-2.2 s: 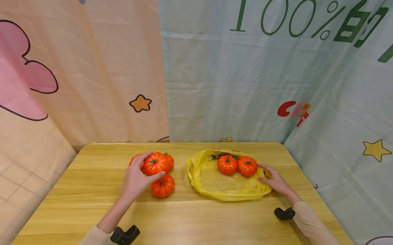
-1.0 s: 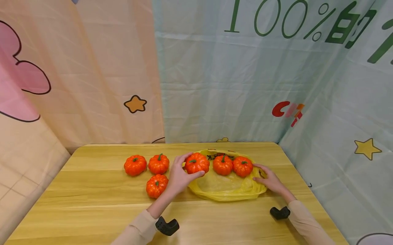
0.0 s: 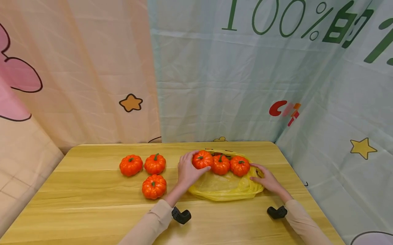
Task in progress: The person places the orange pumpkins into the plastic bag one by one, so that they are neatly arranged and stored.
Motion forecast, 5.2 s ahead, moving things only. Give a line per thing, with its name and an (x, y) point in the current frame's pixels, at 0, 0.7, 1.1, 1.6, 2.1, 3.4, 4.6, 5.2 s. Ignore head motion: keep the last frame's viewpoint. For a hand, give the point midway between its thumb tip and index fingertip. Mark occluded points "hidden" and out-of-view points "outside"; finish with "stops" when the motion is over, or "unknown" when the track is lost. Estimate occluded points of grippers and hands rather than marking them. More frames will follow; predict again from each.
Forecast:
left hand: (203, 159) (204, 161) (203, 162) (202, 164) (200, 166) (194, 161) (160, 172) (152, 183)

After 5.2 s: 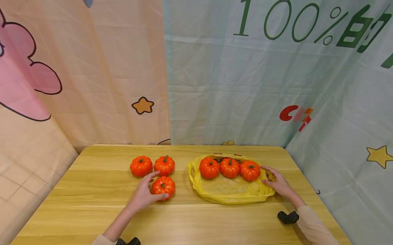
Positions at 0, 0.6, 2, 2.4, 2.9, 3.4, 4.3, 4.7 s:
small orange pumpkin: (163, 188) (163, 188) (174, 183) (183, 181) (202, 180) (219, 179) (244, 185) (252, 183)
left hand: (162, 184) (162, 186) (173, 183) (183, 180) (201, 178) (220, 177) (246, 184) (254, 183)

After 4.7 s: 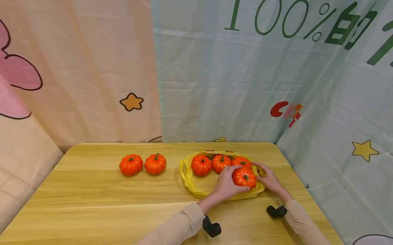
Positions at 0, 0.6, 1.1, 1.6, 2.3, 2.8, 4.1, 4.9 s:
small orange pumpkin: (244, 179) (247, 182) (249, 184) stops
left hand: (245, 179) (248, 182) (249, 185) (250, 185) (248, 186) (244, 184) (205, 170) (164, 170)

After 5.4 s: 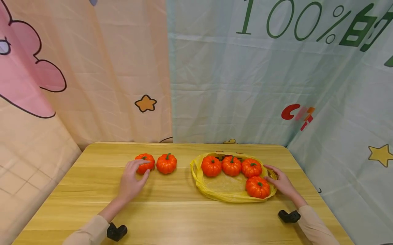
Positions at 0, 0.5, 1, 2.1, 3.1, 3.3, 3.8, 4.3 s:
left hand: (146, 168) (139, 159) (142, 158) (141, 161) (141, 164) (141, 165) (140, 167) (143, 165)

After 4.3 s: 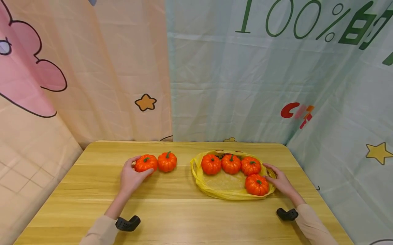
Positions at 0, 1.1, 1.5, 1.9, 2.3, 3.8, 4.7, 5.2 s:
small orange pumpkin: (146, 165) (190, 161) (208, 161) (221, 161) (231, 170) (234, 182) stops
left hand: (143, 163) (189, 160) (208, 160) (222, 160) (231, 169) (235, 183) (235, 182) (234, 179)

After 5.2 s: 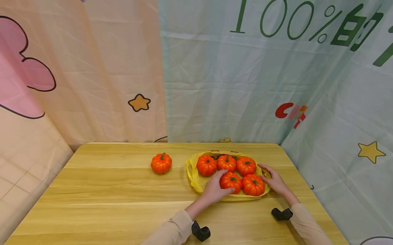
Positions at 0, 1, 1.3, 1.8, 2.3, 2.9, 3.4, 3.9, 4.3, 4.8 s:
small orange pumpkin: (161, 163) (161, 163) (161, 163) (161, 163) (161, 163) (162, 162) (162, 163) (165, 164) (172, 163) (184, 162)
left hand: (230, 180) (191, 164) (177, 163) (162, 161) (160, 160) (160, 162) (161, 162) (164, 164) (171, 163) (184, 162)

